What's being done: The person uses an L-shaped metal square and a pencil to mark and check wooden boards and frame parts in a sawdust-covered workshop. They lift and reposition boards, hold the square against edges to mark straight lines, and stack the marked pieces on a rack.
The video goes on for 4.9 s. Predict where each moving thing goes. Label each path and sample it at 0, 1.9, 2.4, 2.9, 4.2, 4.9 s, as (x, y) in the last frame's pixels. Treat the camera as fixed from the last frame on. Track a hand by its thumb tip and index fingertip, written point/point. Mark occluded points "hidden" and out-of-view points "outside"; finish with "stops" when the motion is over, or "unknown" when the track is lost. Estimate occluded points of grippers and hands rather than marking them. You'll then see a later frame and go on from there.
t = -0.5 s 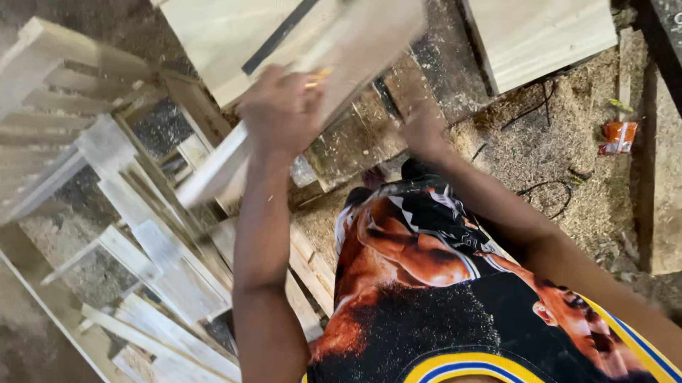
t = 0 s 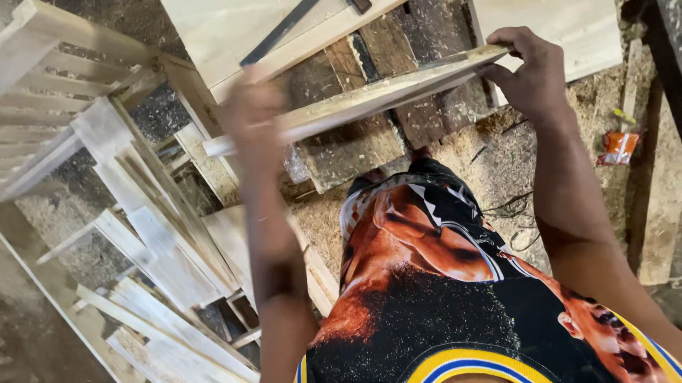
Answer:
long pale wooden board: (362, 103) (385, 68) (376, 71) (383, 60) (397, 48) (403, 53)
L-shaped metal square: (282, 30) hidden outside outside (272, 71) (273, 79)
short yellow pencil: hidden (263, 116) (269, 122) (275, 128) (319, 102) (319, 111)
left hand: (272, 95)/(263, 79) (262, 114)/(238, 98) (304, 119)/(292, 107) (275, 133)/(279, 133) (322, 115)/(329, 101) (321, 123)/(331, 111)
right hand: (481, 71)/(494, 47) outside outside outside (348, 105)/(306, 85) (352, 109)/(309, 95)

